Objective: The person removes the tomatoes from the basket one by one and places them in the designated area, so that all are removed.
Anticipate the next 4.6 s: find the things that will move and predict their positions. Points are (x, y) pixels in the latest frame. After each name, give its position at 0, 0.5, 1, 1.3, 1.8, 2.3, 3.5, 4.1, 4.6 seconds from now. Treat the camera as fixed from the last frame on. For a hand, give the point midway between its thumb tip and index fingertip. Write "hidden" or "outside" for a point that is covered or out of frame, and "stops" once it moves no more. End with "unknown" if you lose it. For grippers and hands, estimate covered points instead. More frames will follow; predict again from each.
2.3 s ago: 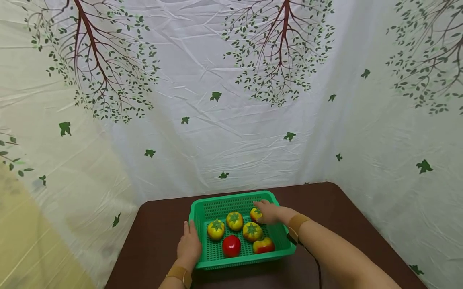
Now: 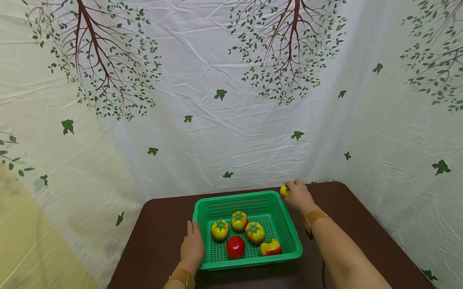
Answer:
yellow-red tomato with green calyx: (287, 192) (293, 207) (292, 214) stops
right hand: (291, 190) (297, 203) (296, 205) (296, 209) (296, 209) (297, 198) (252, 193) (244, 211) (242, 218)

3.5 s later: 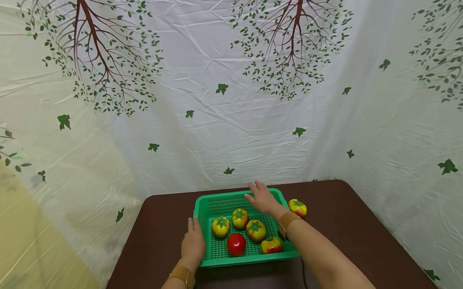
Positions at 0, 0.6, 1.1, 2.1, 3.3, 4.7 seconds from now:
yellow-red tomato with green calyx: (240, 218) (240, 218) (240, 217) (242, 214) (245, 218) (245, 200)
right hand: (254, 188) (246, 207) (244, 213) (245, 213) (248, 217) (249, 199)

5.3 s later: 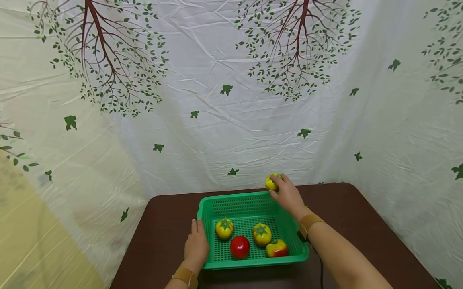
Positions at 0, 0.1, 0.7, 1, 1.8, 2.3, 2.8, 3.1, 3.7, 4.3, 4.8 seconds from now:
yellow-red tomato with green calyx: (273, 182) (276, 182) (303, 182) (313, 187) (315, 199) (317, 204) (318, 207) stops
right hand: (277, 182) (280, 182) (305, 181) (315, 186) (317, 197) (319, 202) (322, 205) (326, 206) (327, 213) (327, 212) (315, 194)

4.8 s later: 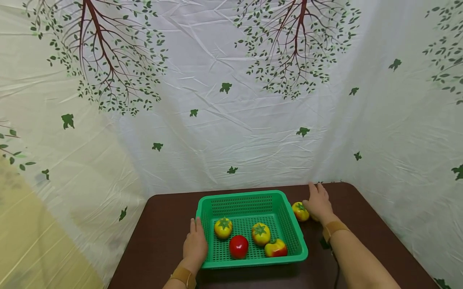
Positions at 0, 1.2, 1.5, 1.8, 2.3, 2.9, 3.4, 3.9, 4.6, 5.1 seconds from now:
yellow-red tomato with green calyx: (260, 234) (260, 234) (260, 234) (260, 234) (260, 234) (260, 234) (261, 227) stops
right hand: (313, 190) (266, 188) (259, 191) (253, 196) (248, 207) (248, 226) (264, 226) (265, 225) stops

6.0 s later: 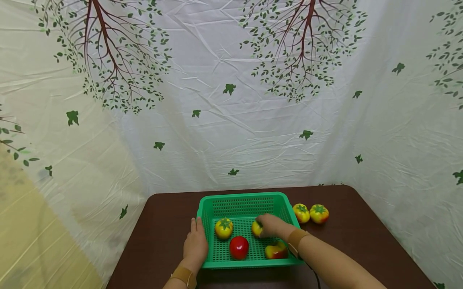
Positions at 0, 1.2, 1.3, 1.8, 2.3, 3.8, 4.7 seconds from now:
yellow-red tomato with green calyx: (261, 227) (270, 200) (272, 196) (293, 190) (301, 196) (310, 221) (308, 226)
right hand: (265, 227) (273, 199) (277, 195) (296, 189) (305, 195) (313, 218) (311, 223)

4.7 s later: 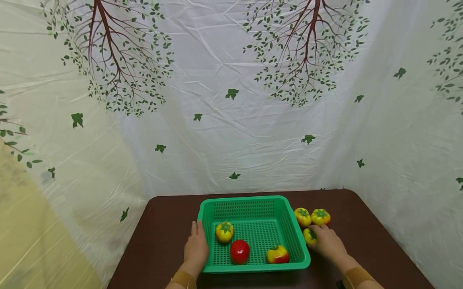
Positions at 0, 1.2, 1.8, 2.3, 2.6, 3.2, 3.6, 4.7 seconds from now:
right hand: (314, 234) (313, 232) (312, 231) (311, 230) (312, 230) (312, 229) (312, 230) (310, 222)

